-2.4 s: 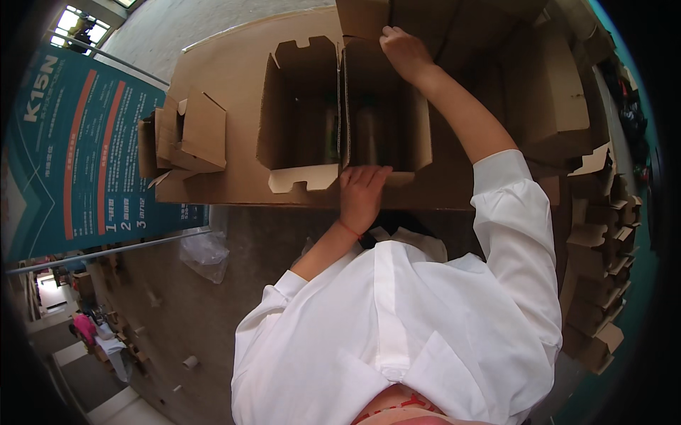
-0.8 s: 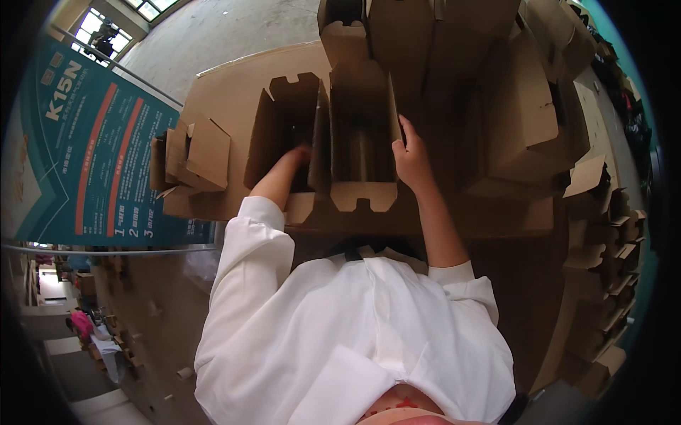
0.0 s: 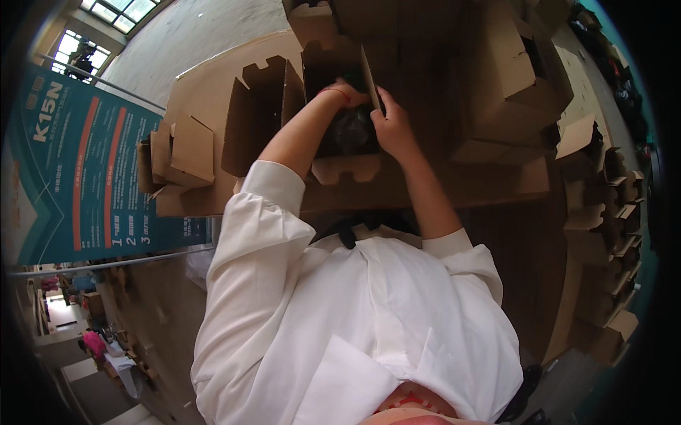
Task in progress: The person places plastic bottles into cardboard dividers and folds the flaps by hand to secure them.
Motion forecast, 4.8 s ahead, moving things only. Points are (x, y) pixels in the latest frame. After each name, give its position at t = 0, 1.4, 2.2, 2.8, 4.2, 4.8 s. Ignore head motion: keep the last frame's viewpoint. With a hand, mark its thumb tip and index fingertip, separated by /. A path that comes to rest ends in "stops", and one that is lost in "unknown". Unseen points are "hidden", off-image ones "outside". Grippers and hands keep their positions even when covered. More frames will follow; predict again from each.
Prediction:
open brown cardboard box: (340, 112) (429, 100) stops
brown cardboard box with flaps: hidden hidden outside outside (342, 109) (317, 121)
left hand: (369, 102)/(345, 83) (396, 103)/(387, 97) (305, 160)/(297, 156) (306, 159)/(303, 161) (287, 138)/(278, 117) (291, 162)/(290, 152)
right hand: (374, 110)/(376, 86) (462, 123)/(470, 112) unknown

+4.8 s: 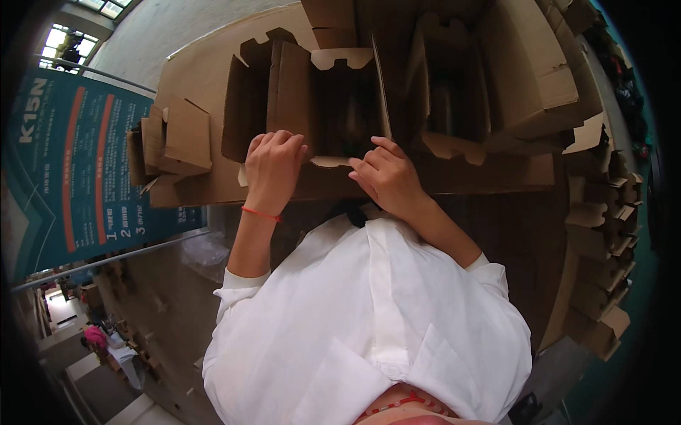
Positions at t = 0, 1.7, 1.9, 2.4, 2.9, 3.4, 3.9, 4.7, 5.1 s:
brown cardboard box with flaps: (332, 104) (354, 105) (349, 122) stops
clear bottle with green cap: hidden hidden hidden hidden hidden (429, 88) (352, 41) (347, 103) hidden
clear bottle with green cap: (356, 119) (261, 128) hidden hidden hidden hidden hidden hidden hidden
left hand: (302, 148)/(302, 138) (260, 117)/(253, 107) (281, 110)/(272, 108) (454, 121)/(457, 117) (414, 95)/(406, 83) (435, 102)/(419, 67) (378, 38)/outside (352, 114)/(346, 88) (356, 105)/(346, 80)
right hand: (351, 179)/(357, 169) (360, 179)/(351, 160) (367, 170)/(358, 150) (410, 180)/(407, 168) (416, 176)/(415, 162) (414, 176)/(415, 165) (419, 176)/(418, 164) (362, 167)/(365, 137) (366, 165)/(371, 140)

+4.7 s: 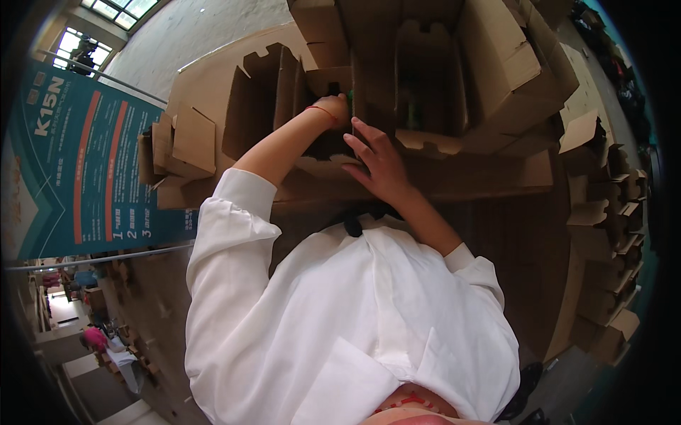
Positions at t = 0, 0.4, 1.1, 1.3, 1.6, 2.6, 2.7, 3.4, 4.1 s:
brown cardboard box with flaps: (321, 117) (321, 117) (321, 117) (321, 117) (321, 117) (318, 114) (313, 117) (312, 122) (305, 117)
clear bottle with green cap: (340, 112) hidden hidden hidden hidden (309, 134) stops
clear bottle with green cap: (411, 110) (411, 110) (411, 110) (411, 110) (411, 110) hidden hidden hidden (307, 135)
left hand: (345, 122)/(339, 98) (350, 114)/(341, 90) (334, 292)/(331, 264) (352, 385)/(356, 350) (391, 347)/(383, 328) (351, 171)/(343, 146) (351, 179)/(344, 159) (342, 196)/(345, 174) (337, 194)/(345, 174)
right hand: (348, 166)/(347, 136) (352, 164)/(353, 138) (361, 154)/(357, 137) (361, 152)/(355, 135) (363, 152)/(357, 134) (431, 118)/(434, 112) (432, 119)/(435, 113) (428, 106)/(434, 105) (344, 121)/(341, 119)

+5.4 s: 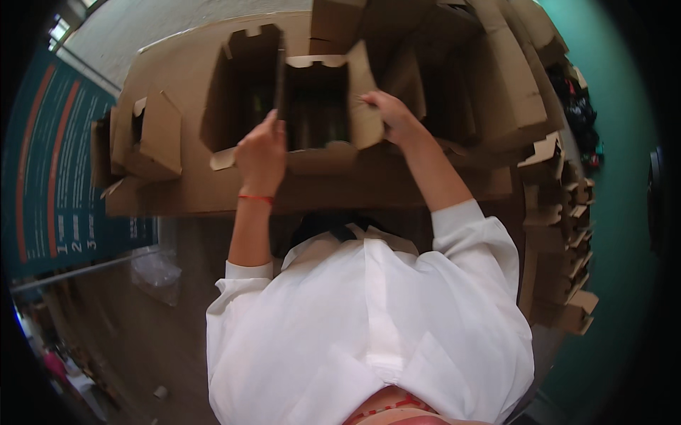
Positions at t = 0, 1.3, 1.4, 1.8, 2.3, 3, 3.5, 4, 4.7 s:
brown cardboard box with flaps: (321, 108) (296, 97) stops
large brown cardboard box: (509, 80) (509, 80) (512, 101) (516, 87) (515, 105) (507, 83) (498, 81) (497, 98) (497, 98)
clear bottle with green cap: hidden hidden hidden hidden hidden hidden (528, 115) (488, 89) hidden
left hand: (279, 122)/(273, 111) (354, 181)/(364, 164) (395, 181)/(413, 163) (532, 160)/(560, 143) (494, 134)/(507, 113) (492, 149)/(512, 124) (497, 148)/(514, 119) (419, 148)/(428, 125) (292, 179)/(287, 164)
right hand: (362, 95)/(359, 96) (555, 93)/(544, 88) (538, 95)/(529, 94) (533, 144)/(530, 139) (512, 143)/(525, 127) (486, 115)/(486, 120) (527, 91)/(516, 96) (506, 87)/(478, 75) (365, 70)/(361, 55)

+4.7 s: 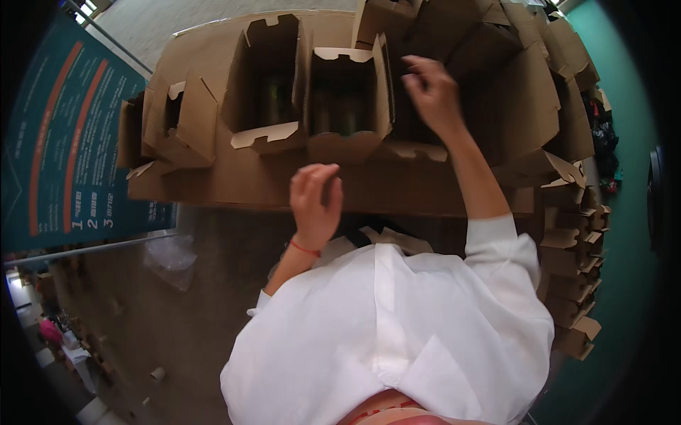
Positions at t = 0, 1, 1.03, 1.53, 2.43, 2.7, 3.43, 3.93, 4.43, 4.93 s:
open brown cardboard box: (264, 85) (205, 90) (202, 91) (165, 102) stops
open brown cardboard box: (415, 106) (343, 94) (338, 92) (305, 88) stops
brown cardboard box with flaps: (346, 101) (271, 102) (263, 102) (218, 104) stops
large brown cardboard box: (532, 117) (532, 117) (532, 117) (532, 117) (517, 123) (412, 125) (398, 117) stops
brown cardboard box with flaps: (498, 173) (498, 173) (498, 173) (498, 173) (498, 173) (498, 173) (498, 173) (506, 138) (499, 153) (490, 193)
left hand: (336, 179)/(334, 164) (236, 117)/(231, 112) (231, 118)/(226, 113) (224, 121)/(214, 104) (392, 169)/(403, 155) (375, 176)/(380, 165) (421, 200)/(438, 190) (407, 208)/(415, 200) (429, 204)/(439, 198) (501, 187)/(487, 174)
right hand: (412, 79)/(409, 65) (371, 99)/(353, 106) (366, 97)/(349, 104) (437, 138)/(446, 119) (556, 146)/(552, 150) (454, 134)/(452, 141) (481, 154)/(498, 140) (483, 154)/(497, 155) (479, 144)/(488, 144) (505, 202)/(501, 191)

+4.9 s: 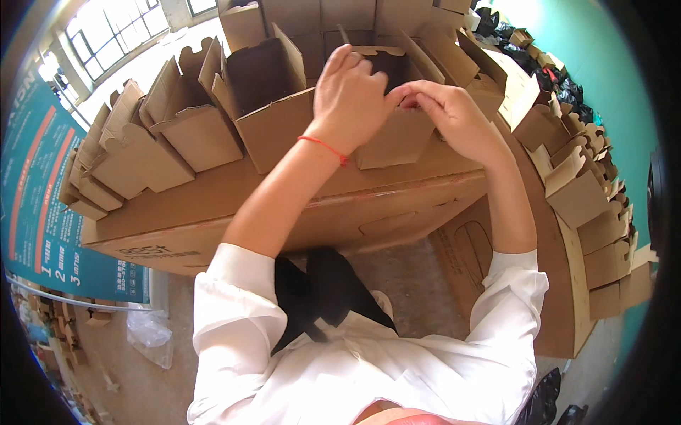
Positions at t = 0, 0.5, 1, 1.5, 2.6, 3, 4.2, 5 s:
large brown cardboard box: (266, 101) (266, 101) (266, 101) (266, 101) (275, 99) (283, 95) (279, 99) (279, 99)
brown cardboard box with flaps: (392, 106) (391, 96) (381, 90) (378, 77) (350, 94) (350, 94) (370, 76) (362, 76)
clear bottle with green cap: hidden (384, 101) (384, 101) (383, 95) (267, 54) (285, 101) (255, 110) (255, 110)
left hand: (402, 89)/(376, 89) (394, 119)/(362, 106) (388, 129)/(363, 111) (396, 134)/(375, 109) (295, 130)/(291, 110) (307, 138)/(301, 121) (403, 149)/(405, 118) (404, 156)/(404, 111)
right hand: (418, 103)/(404, 94) (416, 83)/(420, 70) (388, 92)/(394, 85) (374, 129)/(374, 128) (307, 44)/(292, 30) (258, 100)/(258, 85) (398, 124)/(400, 121) (373, 89)/(382, 73)

